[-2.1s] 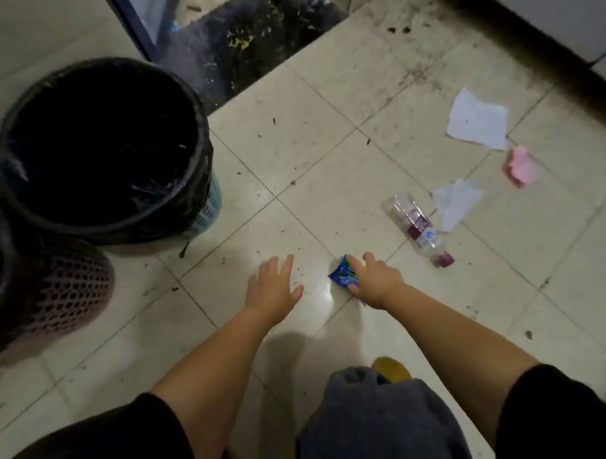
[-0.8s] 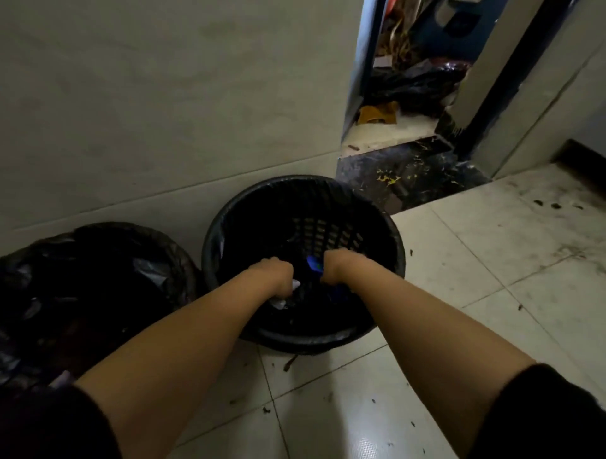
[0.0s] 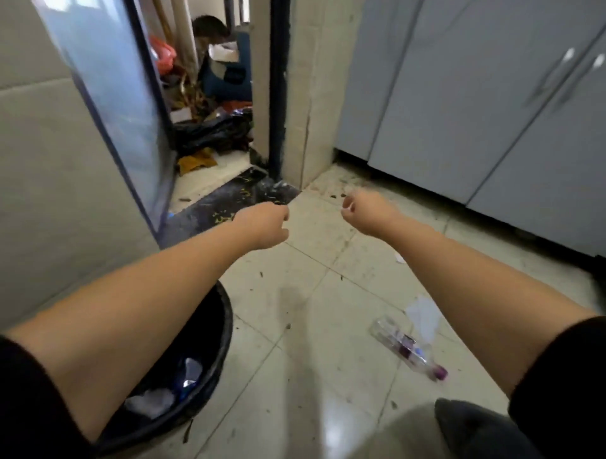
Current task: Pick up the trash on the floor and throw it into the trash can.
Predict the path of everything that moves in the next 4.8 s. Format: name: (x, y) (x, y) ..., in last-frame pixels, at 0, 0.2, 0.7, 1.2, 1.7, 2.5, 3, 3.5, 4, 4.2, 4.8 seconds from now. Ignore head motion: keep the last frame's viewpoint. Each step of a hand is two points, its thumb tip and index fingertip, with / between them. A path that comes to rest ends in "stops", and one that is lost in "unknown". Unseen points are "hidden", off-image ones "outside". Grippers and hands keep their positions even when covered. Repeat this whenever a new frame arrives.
clear bottle with purple cap: (408, 347) (408, 347) (421, 347) (405, 329) (249, 277) outside outside outside hidden hidden hidden
folded white tissue: (423, 316) (423, 316) (436, 315) (413, 310) (276, 250) hidden hidden (162, 388) stops
left hand: (286, 227)/(286, 217) (379, 275)/(377, 260) (414, 351)/(421, 334) (399, 336)/(391, 319) (242, 293)/(219, 265) outside outside outside (311, 255)/(306, 253) (391, 250)/(384, 244) (435, 259)/(432, 249)
right hand: (345, 209)/(348, 211) (436, 249)/(435, 248) (435, 325)/(430, 302) (425, 306)/(422, 304) (291, 241)/(288, 241) (13, 450)/(0, 416) (44, 438)/(17, 414) (32, 408)/(23, 382) (355, 248)/(343, 228) (433, 251)/(425, 237) (466, 286)/(461, 278)

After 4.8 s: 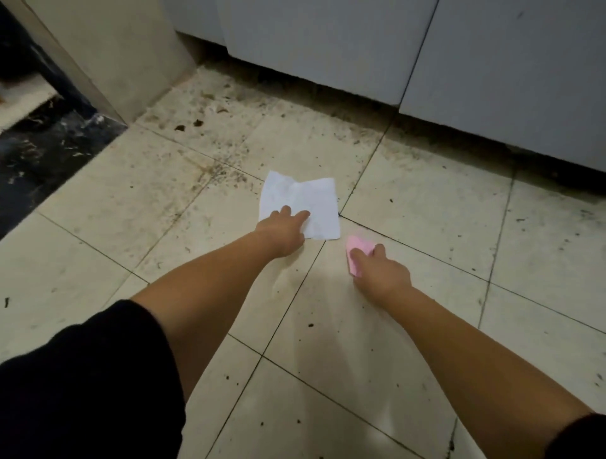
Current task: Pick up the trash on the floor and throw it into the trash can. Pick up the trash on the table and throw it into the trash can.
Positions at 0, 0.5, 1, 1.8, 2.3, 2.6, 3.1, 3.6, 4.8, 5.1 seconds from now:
square white tissue: (299, 206) (310, 237) (112, 249) outside outside stops
crumpled pink paper: (359, 252) (363, 251) (210, 230) outside outside stops
left hand: (301, 231)/(306, 209) (311, 256)/(314, 249) (113, 260)/(126, 256) outside outside unknown
right hand: (357, 271)/(357, 254) (366, 269)/(362, 260) (234, 234)/(227, 232) outside outside unknown

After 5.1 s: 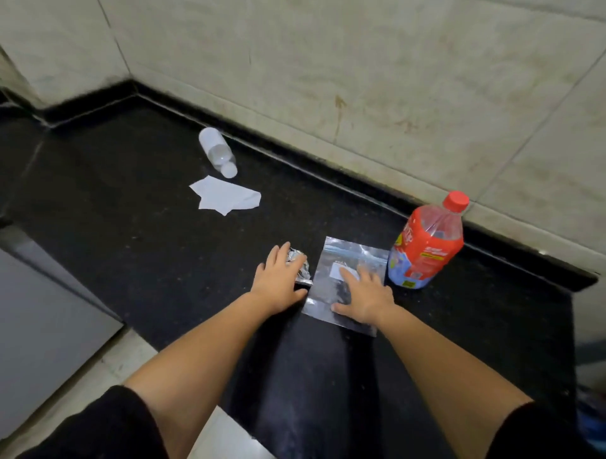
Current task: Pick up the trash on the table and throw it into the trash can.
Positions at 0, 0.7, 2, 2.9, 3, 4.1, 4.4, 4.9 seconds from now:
crumpled aluminum foil: (298, 265) (295, 309) (220, 453) hidden hidden hidden hidden hidden
clear plastic zip bag: (346, 282) (341, 273) (299, 327) hidden hidden hidden outside hidden
red-labeled bottle with red cap: (425, 244) (425, 244) (299, 333) hidden hidden outside outside outside
left hand: (304, 289)/(303, 255) (304, 316)/(294, 294) (235, 458)/(214, 419) unknown
right hand: (333, 305)/(341, 267) (357, 273)/(355, 270) (324, 285)/(316, 282) unknown

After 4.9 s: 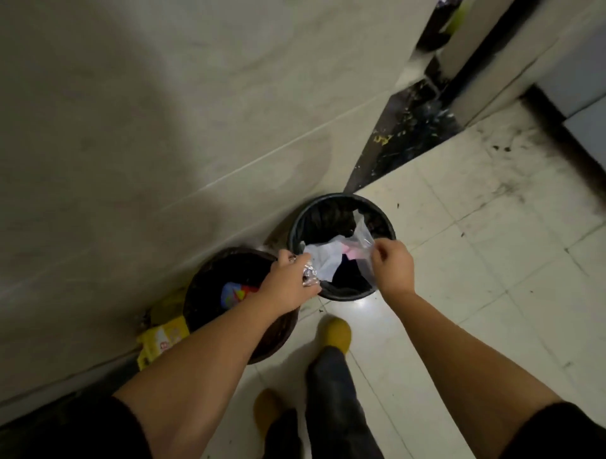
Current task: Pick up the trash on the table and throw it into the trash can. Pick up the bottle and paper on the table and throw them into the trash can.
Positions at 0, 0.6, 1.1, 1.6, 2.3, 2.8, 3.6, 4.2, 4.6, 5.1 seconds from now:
crumpled aluminum foil: (308, 272) (330, 257) stops
left hand: (318, 287)/(309, 257) (332, 264)/(330, 246) (359, 227)/(357, 200) (582, 182)/(533, 161) unknown
right hand: (377, 251)/(370, 259) (344, 259)/(344, 255) (390, 233)/(389, 227) outside unknown

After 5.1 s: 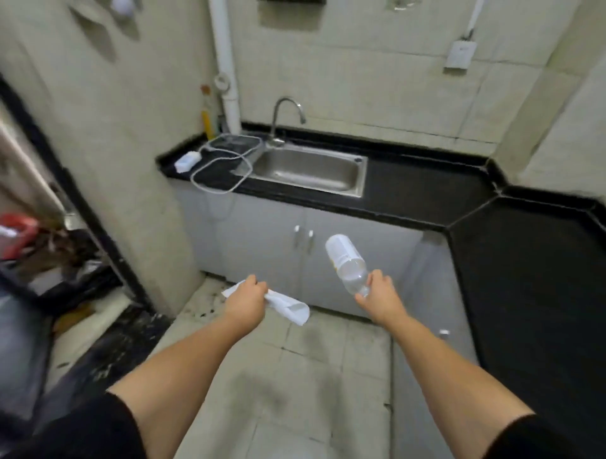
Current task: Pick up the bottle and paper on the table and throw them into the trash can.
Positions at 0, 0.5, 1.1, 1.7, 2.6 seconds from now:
white tissue with pointed corners: (272, 300) outside outside outside outside
clear bottle with white label: (347, 264) (50, 378) outside outside outside
left hand: (256, 298)/(260, 296) outside outside outside outside
right hand: (357, 295)/(369, 286) (77, 402)/(86, 381) outside outside outside

